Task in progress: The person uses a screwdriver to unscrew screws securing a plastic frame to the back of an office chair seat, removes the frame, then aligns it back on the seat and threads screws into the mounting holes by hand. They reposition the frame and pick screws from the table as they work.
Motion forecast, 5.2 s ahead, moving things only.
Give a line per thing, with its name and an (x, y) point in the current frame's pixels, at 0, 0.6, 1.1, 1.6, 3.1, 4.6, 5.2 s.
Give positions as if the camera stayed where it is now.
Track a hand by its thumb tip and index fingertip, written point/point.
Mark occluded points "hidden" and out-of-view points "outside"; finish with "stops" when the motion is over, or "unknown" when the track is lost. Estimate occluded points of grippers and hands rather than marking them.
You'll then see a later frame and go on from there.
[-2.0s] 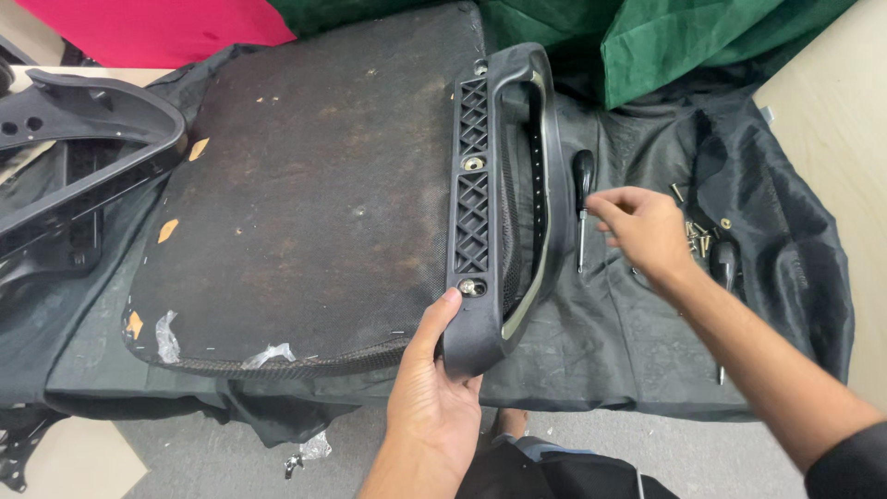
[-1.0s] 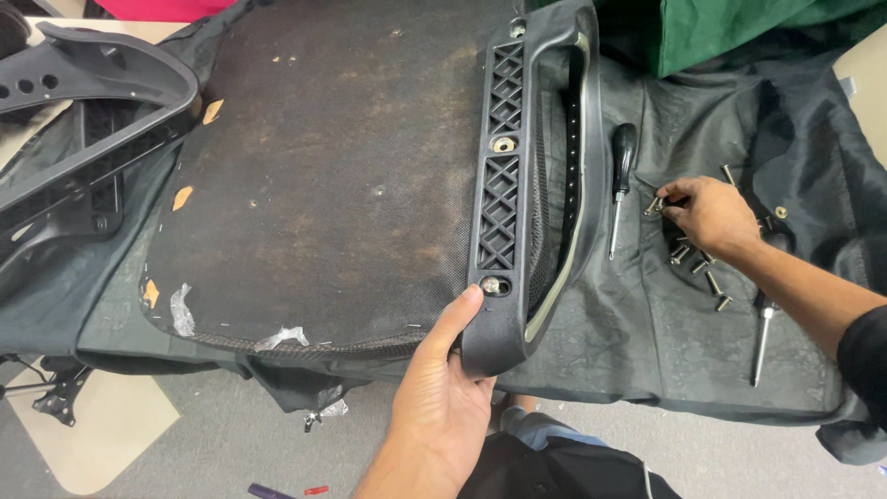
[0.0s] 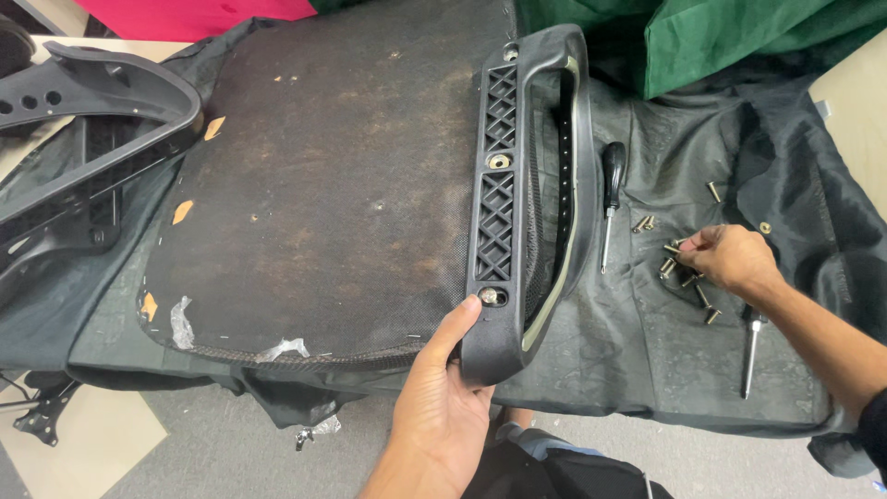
black plastic armrest frame: (517, 190) (520, 188) (509, 177) (488, 169) (486, 197) (493, 193) (477, 195)
brass screw: (672, 249) (608, 172) (512, 121) (471, 143) (451, 142) (412, 117) (428, 137)
left hand: (466, 300)/(480, 306) (470, 308)/(481, 308) (467, 302)/(488, 307) (454, 291)/(471, 294) (448, 149)/(453, 132) (409, 119)/(419, 111) (425, 137)/(435, 136)
right hand: (682, 256)/(691, 251) (600, 184)/(601, 164) (515, 120)/(520, 97) (489, 140)/(471, 127) (475, 174)/(466, 201) (484, 196)/(478, 215) (469, 198)/(475, 215)

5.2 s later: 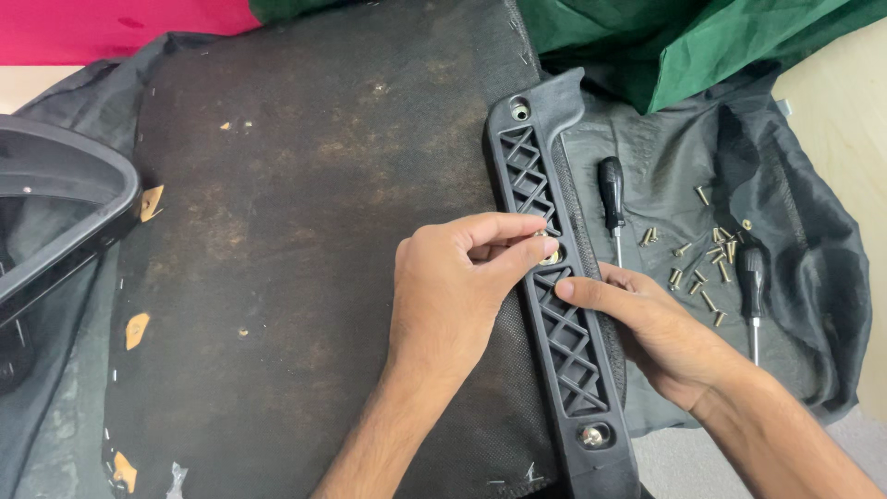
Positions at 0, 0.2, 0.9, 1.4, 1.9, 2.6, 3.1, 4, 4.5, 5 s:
brass screw: (542, 237) (546, 247) (561, 256) (566, 257) (563, 253) (566, 258) stops
left hand: (548, 244)/(541, 230) (550, 255)/(544, 239) (558, 259)/(560, 241) (574, 262)/(549, 248) (568, 266)/(560, 237) (569, 266)/(546, 262) (576, 268)/(550, 244) (564, 263)/(551, 257) (572, 267)/(545, 265) (574, 270)/(554, 250)
right hand: (567, 285)/(551, 288) (564, 285)/(551, 293) (569, 281)/(545, 290) (571, 283)/(548, 298) (572, 283)/(545, 299) (575, 282)/(545, 296) (576, 282)/(543, 299) stops

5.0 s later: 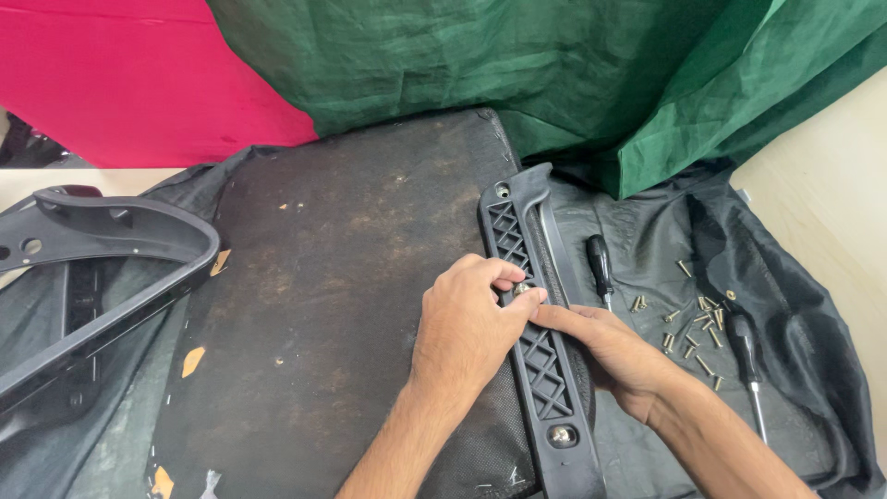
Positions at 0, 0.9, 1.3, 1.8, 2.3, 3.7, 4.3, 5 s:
left hand: (531, 293)/(519, 281) (534, 295)/(519, 303) (521, 294)/(526, 290) (528, 295)/(513, 300) (531, 296)/(511, 293) (529, 298)/(516, 298) stops
right hand: (539, 310)/(522, 333) (536, 273)/(523, 317) (534, 269)/(517, 315) (534, 270)/(517, 315) (535, 269)/(520, 316) (538, 273)/(526, 326) stops

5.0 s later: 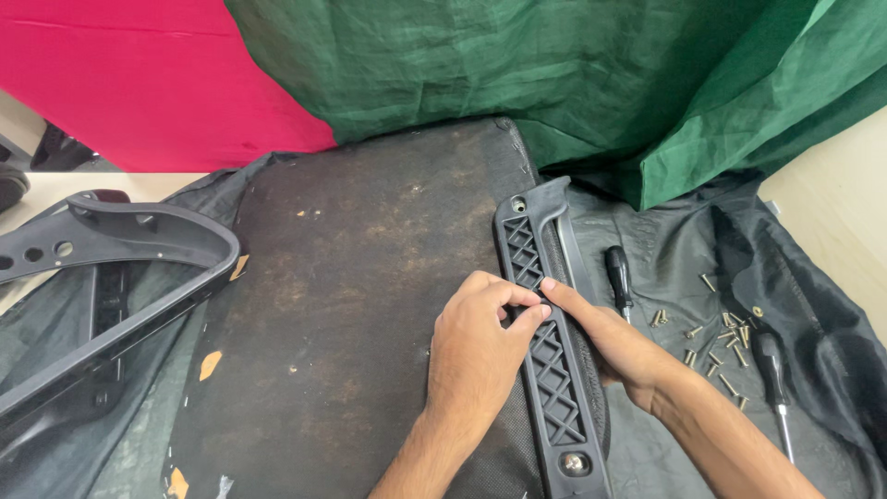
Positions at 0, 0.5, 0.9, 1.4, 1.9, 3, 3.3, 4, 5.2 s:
left hand: (544, 313)/(534, 314) (536, 310)/(544, 291) (527, 301)/(523, 303) (528, 300)/(519, 307) (541, 312)/(532, 316) (543, 311)/(530, 322) (540, 313)/(523, 315) (532, 306)/(532, 306) (535, 312)/(531, 310)

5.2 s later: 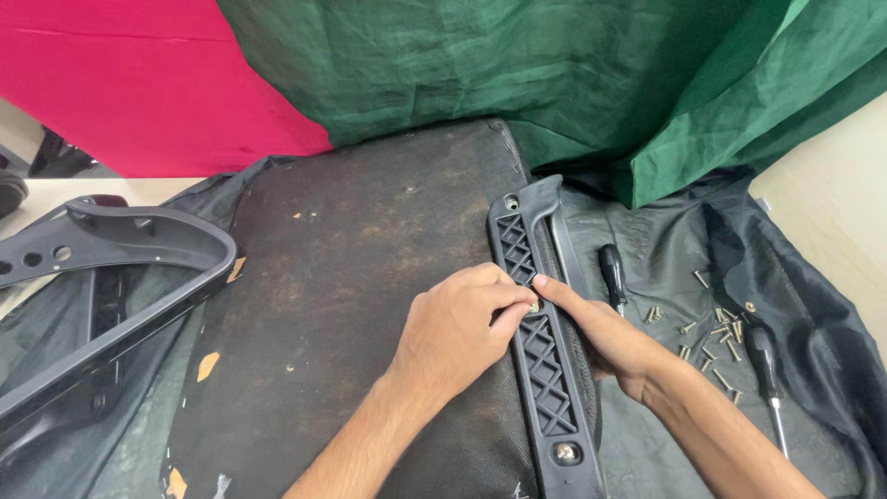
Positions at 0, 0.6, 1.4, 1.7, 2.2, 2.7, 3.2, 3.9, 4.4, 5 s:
black plastic armrest frame: (546, 316) (551, 316) (616, 341) (631, 329) (680, 328) (680, 328) (536, 330) (559, 338) (563, 351) (558, 353)
brass screw: (534, 305) (536, 306) hidden hidden hidden hidden (522, 322) stops
brass screw: hidden hidden hidden (698, 323) (713, 306) (753, 255) (474, 233) (465, 189) (486, 202) (498, 210)
left hand: (529, 306)/(525, 304) (530, 301)/(533, 301) (627, 366)/(580, 283) (639, 342)/(589, 280) (701, 314)/(689, 286) (787, 278)/(755, 245) (482, 234)/(478, 230) (458, 187)/(469, 181) (485, 198)/(477, 181) (497, 211)/(498, 201)
right hand: (544, 282)/(531, 328) (549, 280)/(528, 322) (696, 325)/(690, 324) (704, 336)/(700, 319) (711, 313)/(711, 308) (745, 263)/(747, 246) (527, 221)/(509, 239) (520, 225)/(510, 242) (517, 232)/(507, 249) (517, 233)/(506, 250)

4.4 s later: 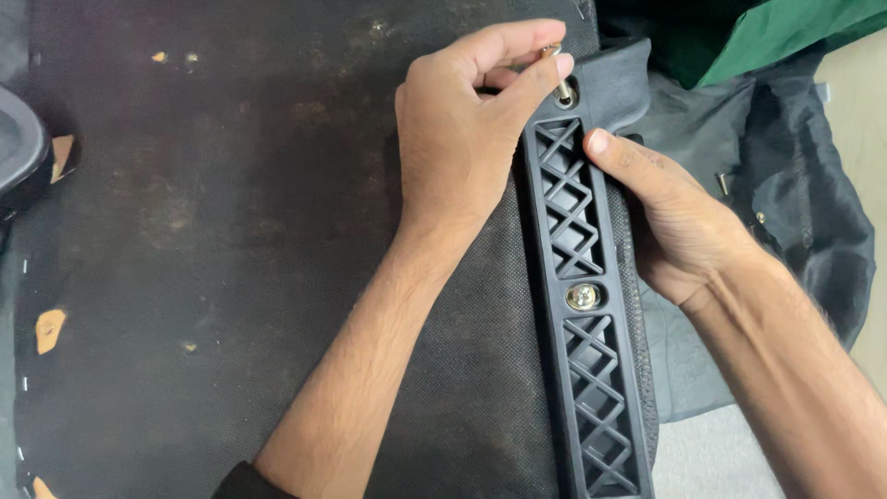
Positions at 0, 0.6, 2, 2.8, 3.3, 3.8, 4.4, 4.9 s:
black plastic armrest frame: (595, 309) (587, 310) (550, 277) stops
brass screw: (557, 71) (576, 92) (586, 96) (582, 96) (588, 93) (591, 92) (592, 90) (585, 100)
left hand: (561, 63)/(550, 25) (576, 94)/(580, 74) (588, 97)/(601, 59) (591, 94)/(595, 72) (595, 91)/(593, 74) (596, 95)/(577, 88) (593, 96)/(578, 83) (582, 99)/(589, 73)

